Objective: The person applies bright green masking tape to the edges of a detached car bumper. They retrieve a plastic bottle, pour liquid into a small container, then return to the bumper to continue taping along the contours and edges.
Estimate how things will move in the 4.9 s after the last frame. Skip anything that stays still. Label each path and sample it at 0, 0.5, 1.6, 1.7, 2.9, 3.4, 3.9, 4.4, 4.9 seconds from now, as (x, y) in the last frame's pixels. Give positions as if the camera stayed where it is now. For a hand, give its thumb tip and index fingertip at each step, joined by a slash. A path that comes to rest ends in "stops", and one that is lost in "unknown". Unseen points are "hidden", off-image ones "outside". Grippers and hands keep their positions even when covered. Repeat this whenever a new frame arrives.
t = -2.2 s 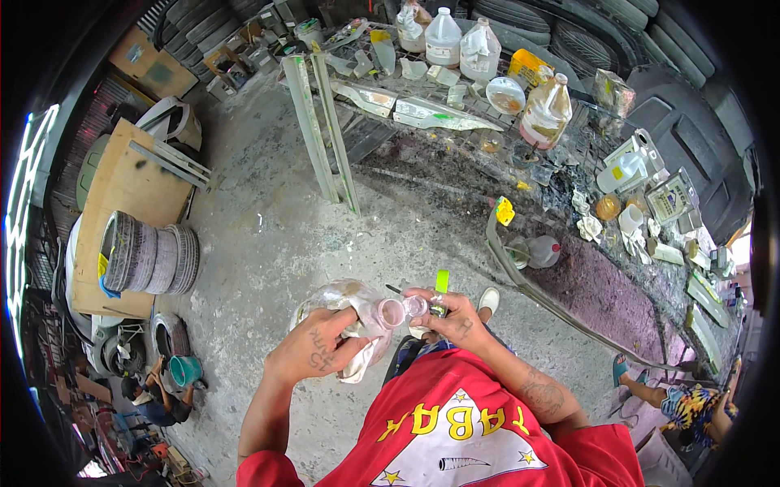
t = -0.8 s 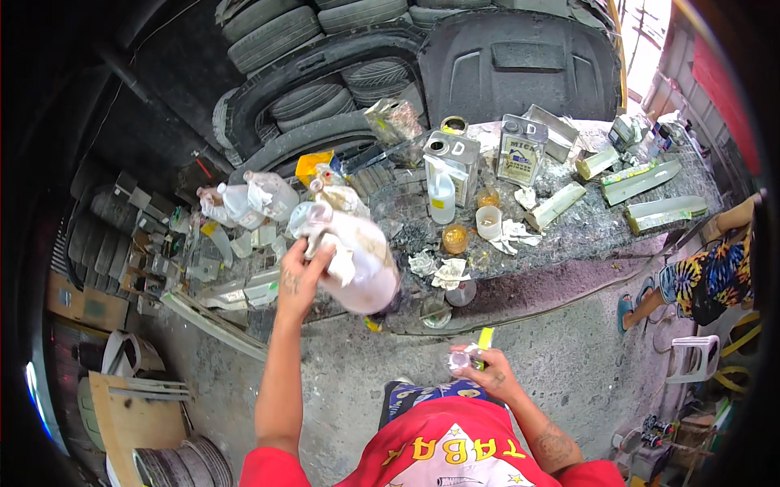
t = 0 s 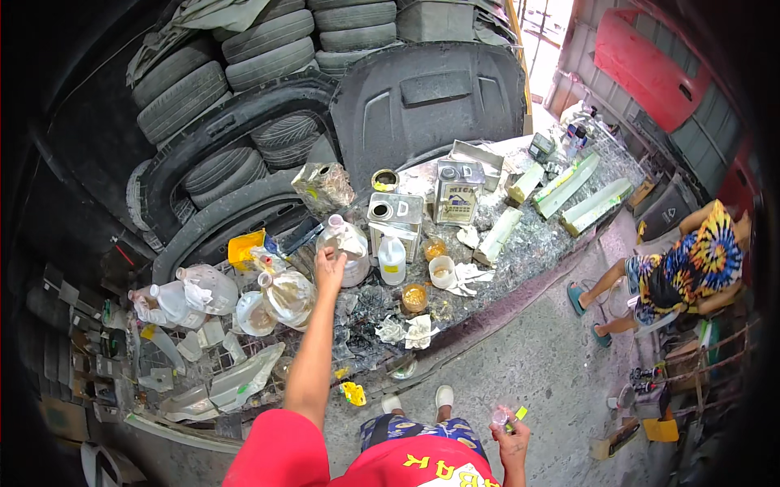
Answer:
small white plastic bottle with yellow label: (391, 259) (394, 251) outside outside outside outside outside outside outside
small clear plastic cup: (501, 418) (515, 417) (422, 426) (417, 437) outside outside outside outside outside
roll of bright green masking tape: (519, 415) (532, 412) (431, 401) (424, 413) outside outside outside stops
left hand: (344, 255)/(337, 252) (401, 245)/(395, 243) outside outside outside outside outside outside outside
right hand: (489, 429)/(496, 411) (503, 426)/(511, 408) (430, 438)/(417, 423) (424, 449)/(409, 434) outside outside outside outside outside

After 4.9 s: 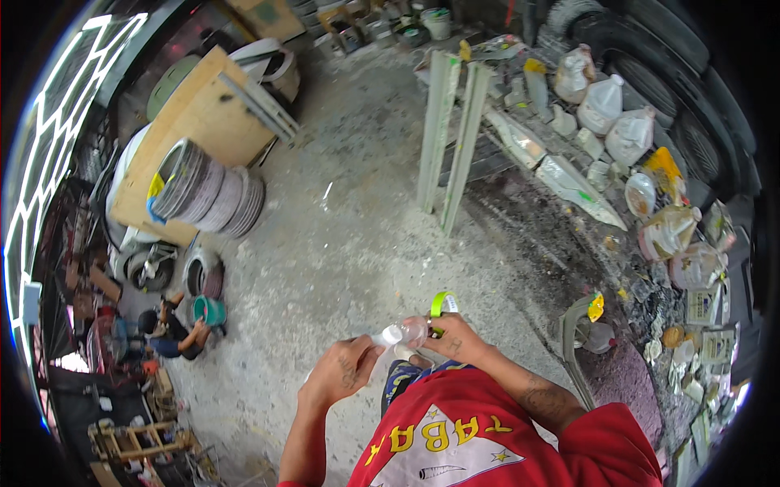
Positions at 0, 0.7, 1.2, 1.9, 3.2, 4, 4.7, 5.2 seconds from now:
small white plastic bottle with yellow label: (372, 354) (382, 296) (558, 265) (708, 279) (703, 316) (716, 319) hidden hidden
small clear plastic cup: (413, 330) (428, 290) (550, 305) (625, 381) (588, 400) (624, 393) (539, 351) (328, 368)
roll of bright green masking tape: (442, 307) (461, 285) (574, 320) (628, 399) (584, 421) (627, 414) (568, 338) (330, 348)
left hand: (380, 352)/(371, 355) (382, 292)/(373, 290) (525, 239)/(514, 242) (704, 267)/(703, 265) (696, 324)/(700, 319) (655, 328)/(651, 331) (527, 336)/(536, 339) (313, 355)/(315, 354)
right hand: (415, 345)/(407, 322) (420, 302)/(424, 278) (538, 313)/(554, 295) (618, 377)/(629, 375) (587, 391)/(590, 399) (618, 390)/(629, 390) (529, 368)/(534, 346) (330, 379)/(320, 362)

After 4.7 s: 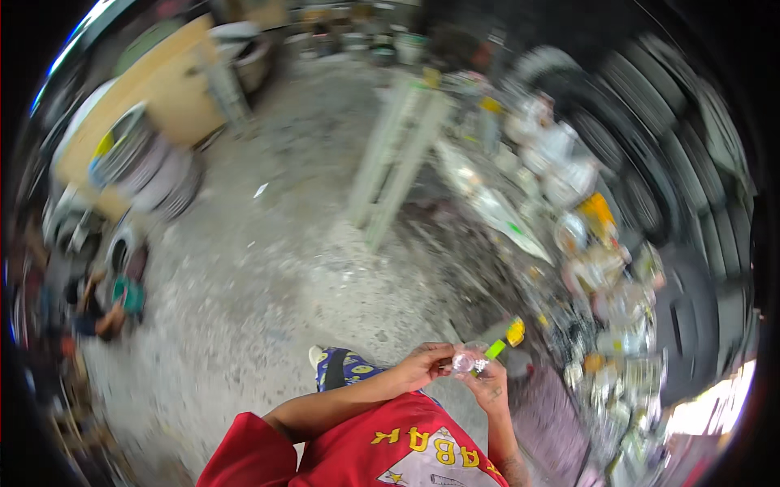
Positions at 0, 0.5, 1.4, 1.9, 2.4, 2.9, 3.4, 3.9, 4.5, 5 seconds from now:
small clear plastic cup: (464, 362) (251, 361) (111, 423) (113, 453) (112, 476) outside hidden hidden hidden hidden
roll of bright green masking tape: (494, 351) (254, 340) (104, 414) (107, 446) (106, 470) outside hidden hidden hidden hidden
thin metal mixing stick: hidden (229, 343) hidden hidden outside hidden hidden hidden hidden hidden
left hand: (452, 347)/(461, 351) (234, 348)/(237, 347) (257, 478)/(265, 480) (229, 478)/(236, 478) outside unknown
right hand: (455, 377)/(459, 357) (251, 374)/(243, 354) (114, 424)/(112, 425) (116, 456)/(114, 453) (114, 477)/(112, 475) outside unknown

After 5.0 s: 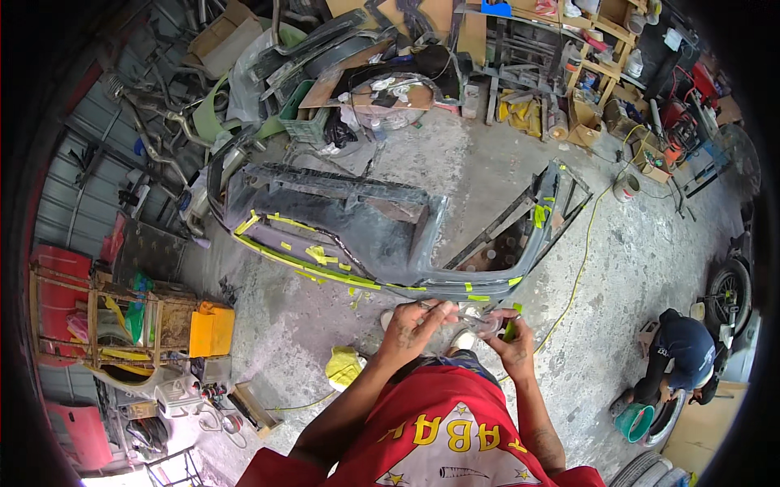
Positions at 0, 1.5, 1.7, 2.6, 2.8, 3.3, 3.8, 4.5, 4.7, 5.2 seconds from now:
small clear plastic cup: (486, 324) (488, 327) (488, 325) (491, 321) (490, 316) (412, 304) (322, 296) (314, 269) (298, 259) (252, 252)
roll of bright green masking tape: (513, 319) (511, 320) (510, 318) (513, 314) (512, 310) (427, 295) (336, 286) (329, 257) (312, 248) (262, 246)
thin metal mixing stick: (453, 314) (454, 314) (453, 311) (458, 303) (457, 302) (357, 298) (270, 290) (270, 264) (262, 252) (218, 234)
left hand: (447, 310)/(456, 311) (442, 307)/(452, 310) (439, 306)/(448, 307) (448, 301)/(458, 304) (444, 298)/(451, 298) (347, 299)/(359, 295) (259, 292)/(269, 291) (258, 262)/(269, 265) (250, 248)/(263, 252) (211, 229)/(222, 233)
right hand: (481, 335)/(493, 317) (478, 341)/(489, 321) (478, 340)/(490, 319) (484, 333)/(494, 314) (484, 329)/(494, 309) (408, 316)/(412, 297) (314, 312)/(321, 293) (305, 284)/(315, 266) (292, 270)/(299, 253) (244, 259)/(255, 249)

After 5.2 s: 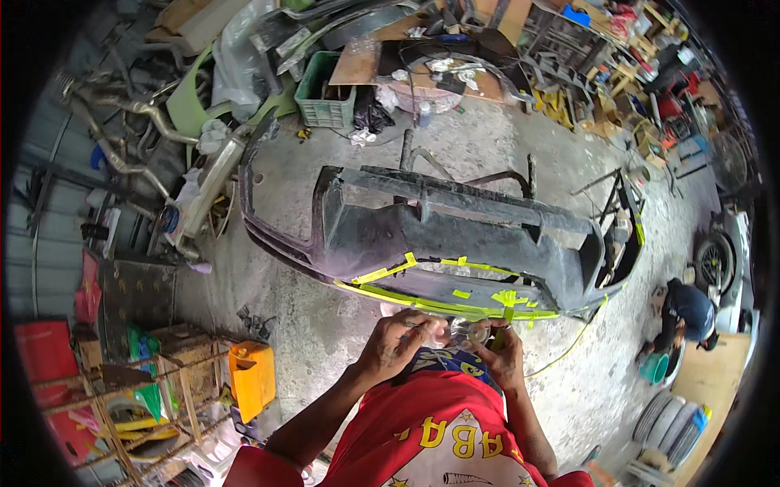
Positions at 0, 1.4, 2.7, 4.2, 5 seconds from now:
small clear plastic cup: (480, 334) (334, 397) (191, 225) (177, 253) (170, 233)
roll of bright green masking tape: (505, 324) (357, 385) (204, 212) (184, 266) (173, 244)
thin metal mixing stick: (446, 330) (295, 386) (164, 217) (160, 229) (153, 204)
left hand: (430, 327)/(440, 323) (274, 378)/(290, 377) (153, 214)/(162, 216) (156, 216)/(163, 223) (151, 194)/(157, 202)
right hand: (470, 345)/(481, 328) (327, 401)/(333, 388) (186, 236)/(194, 220) (170, 252)/(181, 253) (165, 231)/(173, 233)

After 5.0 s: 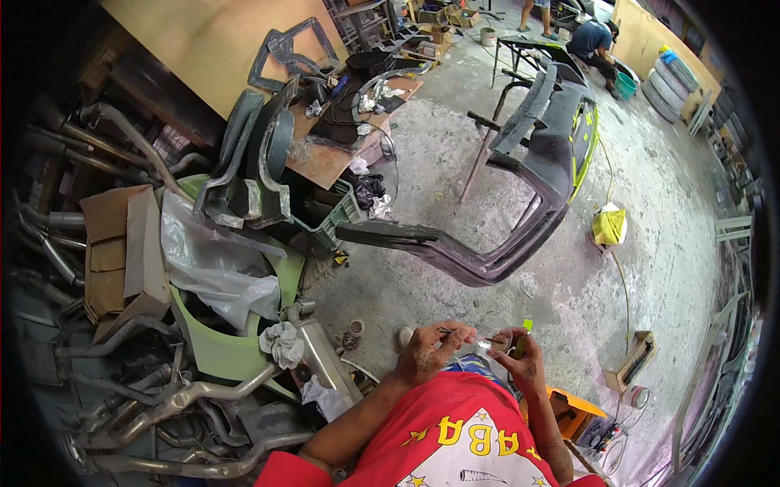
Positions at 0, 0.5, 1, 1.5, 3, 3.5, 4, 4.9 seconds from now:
small clear plastic cup: (500, 343) (495, 345) (501, 346) (497, 324) (580, 194) (574, 191) (571, 200) (596, 199)
roll of bright green masking tape: (524, 331) (521, 330) (527, 332) (523, 325) (609, 189) (604, 188) (601, 193) (619, 195)
thin metal mixing stick: (475, 336) (468, 337) (479, 336) (452, 310) (576, 177) (571, 177) (573, 195) (595, 191)
left hand: (462, 332)/(469, 333) (455, 332)/(464, 330) (463, 332)/(471, 332) (465, 313)/(471, 312) (579, 174)/(577, 178) (577, 179)/(576, 178) (575, 194)/(572, 192) (593, 188)/(590, 191)
right hand: (491, 354)/(502, 338) (486, 354)/(498, 337) (489, 356)/(502, 336) (486, 333)/(497, 317) (574, 200)/(585, 186) (570, 199)/(580, 185) (570, 211)/(577, 194) (595, 207)/(600, 193)

